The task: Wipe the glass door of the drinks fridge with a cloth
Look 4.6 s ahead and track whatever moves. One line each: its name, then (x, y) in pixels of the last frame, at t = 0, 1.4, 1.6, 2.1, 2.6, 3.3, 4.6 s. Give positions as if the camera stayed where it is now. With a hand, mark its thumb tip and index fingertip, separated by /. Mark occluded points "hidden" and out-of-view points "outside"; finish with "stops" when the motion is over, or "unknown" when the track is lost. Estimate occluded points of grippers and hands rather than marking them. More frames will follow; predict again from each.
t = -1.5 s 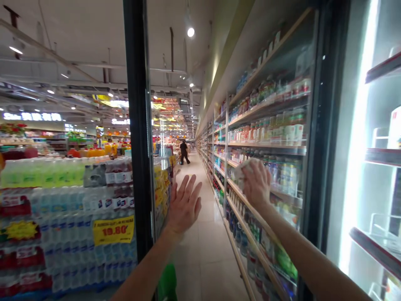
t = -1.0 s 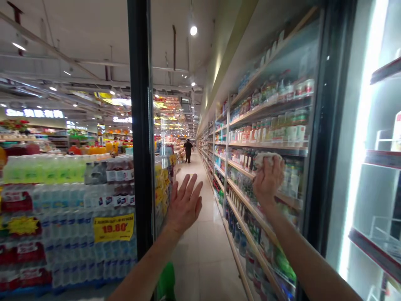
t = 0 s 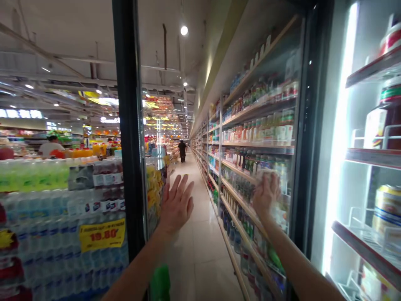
white cloth: (268, 179) (173, 140) (208, 163) (223, 187) (218, 171) (215, 176) (209, 170)
left hand: (190, 198)/(193, 185) (186, 145)/(187, 130) (206, 168)/(214, 156) (220, 186)/(229, 178) (216, 178)/(225, 170) (209, 175)/(220, 167) (210, 180)/(220, 173)
right hand: (249, 190)/(251, 178) (239, 184)/(240, 170) stops

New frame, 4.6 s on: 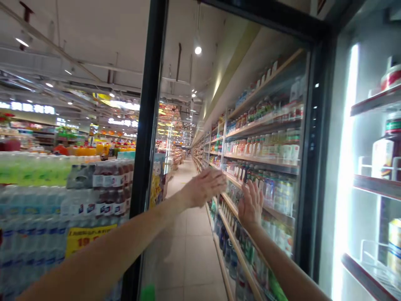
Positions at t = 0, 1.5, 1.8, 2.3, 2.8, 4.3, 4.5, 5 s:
white cloth: (215, 181) (205, 179) (205, 194) (199, 163) (218, 197) (205, 188) (204, 188) (205, 202)
left hand: (215, 192)/(226, 185) (209, 195)/(220, 189) (200, 204)/(213, 200) (202, 184)/(211, 175) (216, 196)/(226, 193) (202, 208)/(214, 203) (203, 209)/(214, 204) (202, 209)/(212, 201)

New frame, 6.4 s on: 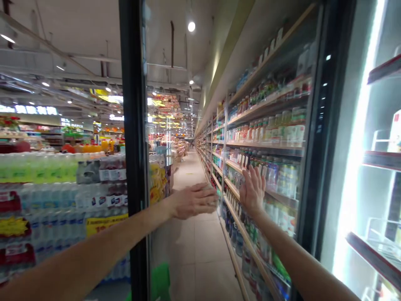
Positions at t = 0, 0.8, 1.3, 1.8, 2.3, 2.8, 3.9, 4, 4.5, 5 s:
white cloth: (207, 197) (185, 155) (210, 197) (193, 144) (217, 176) (216, 166) (234, 158) (275, 151) (301, 146) (287, 152)
left hand: (204, 198)/(215, 194) (195, 184)/(204, 174) (205, 192)/(216, 188) (205, 169)/(214, 159) (212, 178)/(222, 171) (222, 183)/(230, 171) (194, 174)/(192, 154) (195, 174)/(192, 154) (195, 173)/(192, 153) (199, 174)/(196, 155)

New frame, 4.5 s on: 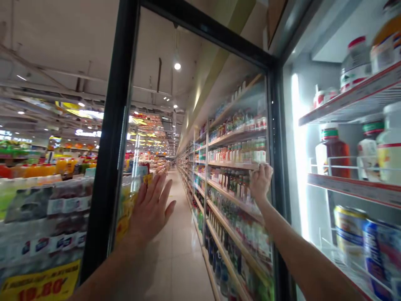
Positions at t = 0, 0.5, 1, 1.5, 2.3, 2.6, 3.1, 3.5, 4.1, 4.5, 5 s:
white cloth: (264, 171) (254, 176) (228, 185) (210, 200) (211, 205) (248, 191) (214, 200) (216, 209) (253, 192) (247, 191) (217, 197)
left hand: (175, 201)/(173, 180) (178, 201)/(177, 182) (183, 206)/(182, 188) (184, 211)/(189, 195) (195, 222)/(198, 204) (195, 222)/(198, 204) (195, 222)/(198, 205) (195, 222)/(198, 205) (194, 224)/(198, 208) stops
right hand: (248, 174)/(248, 163) (241, 182)/(243, 169) (226, 198)/(225, 185) (221, 205)/(216, 191) (222, 212)/(217, 198) (240, 204)/(242, 189) (225, 208)/(220, 194) (224, 215)/(218, 202) (237, 203)/(238, 188) (236, 203)/(237, 189) (222, 204)/(218, 205)

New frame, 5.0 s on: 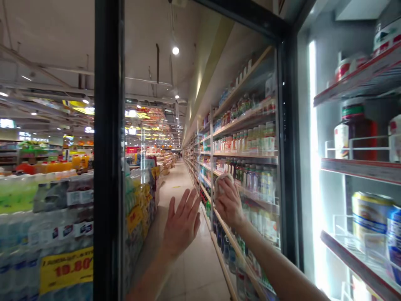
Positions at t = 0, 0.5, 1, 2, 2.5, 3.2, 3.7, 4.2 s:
white cloth: (223, 185) (249, 179) (266, 184) (234, 181) (272, 166) (250, 156) (254, 141) (230, 135)
left hand: (199, 212)/(202, 197) (199, 213)/(203, 198) (199, 211)/(203, 196) (199, 211)/(202, 197) (198, 211)/(202, 198) (179, 177)/(174, 158) stops
right hand: (228, 192)/(224, 193) (237, 193)/(235, 179) (251, 192)/(256, 177) (233, 190)/(229, 177) (250, 174)/(254, 160) (241, 167)/(240, 153) (234, 151)/(235, 136) (222, 148)/(222, 133)

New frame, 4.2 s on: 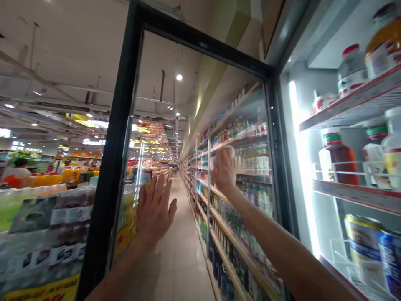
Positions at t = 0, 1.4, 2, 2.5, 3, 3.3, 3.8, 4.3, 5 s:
white cloth: (226, 156) (230, 143) (207, 179) (245, 168) (244, 183) (256, 187) (236, 189) (217, 203) (223, 204)
left hand: (176, 197)/(173, 178) (169, 200)/(170, 181) (167, 201)/(168, 183) (185, 211)/(184, 191) (185, 210)/(183, 191) (201, 226)/(197, 204) (197, 226)/(197, 206) (196, 226)/(196, 207) (193, 224)/(196, 206)
right hand: (218, 168)/(218, 154) (211, 157)/(210, 143) (211, 186)/(205, 173) (229, 180)/(230, 166) (233, 197)/(236, 181) (239, 200)/(241, 184) (229, 204)/(230, 188) (221, 212)/(216, 196) (225, 210)/(222, 194)

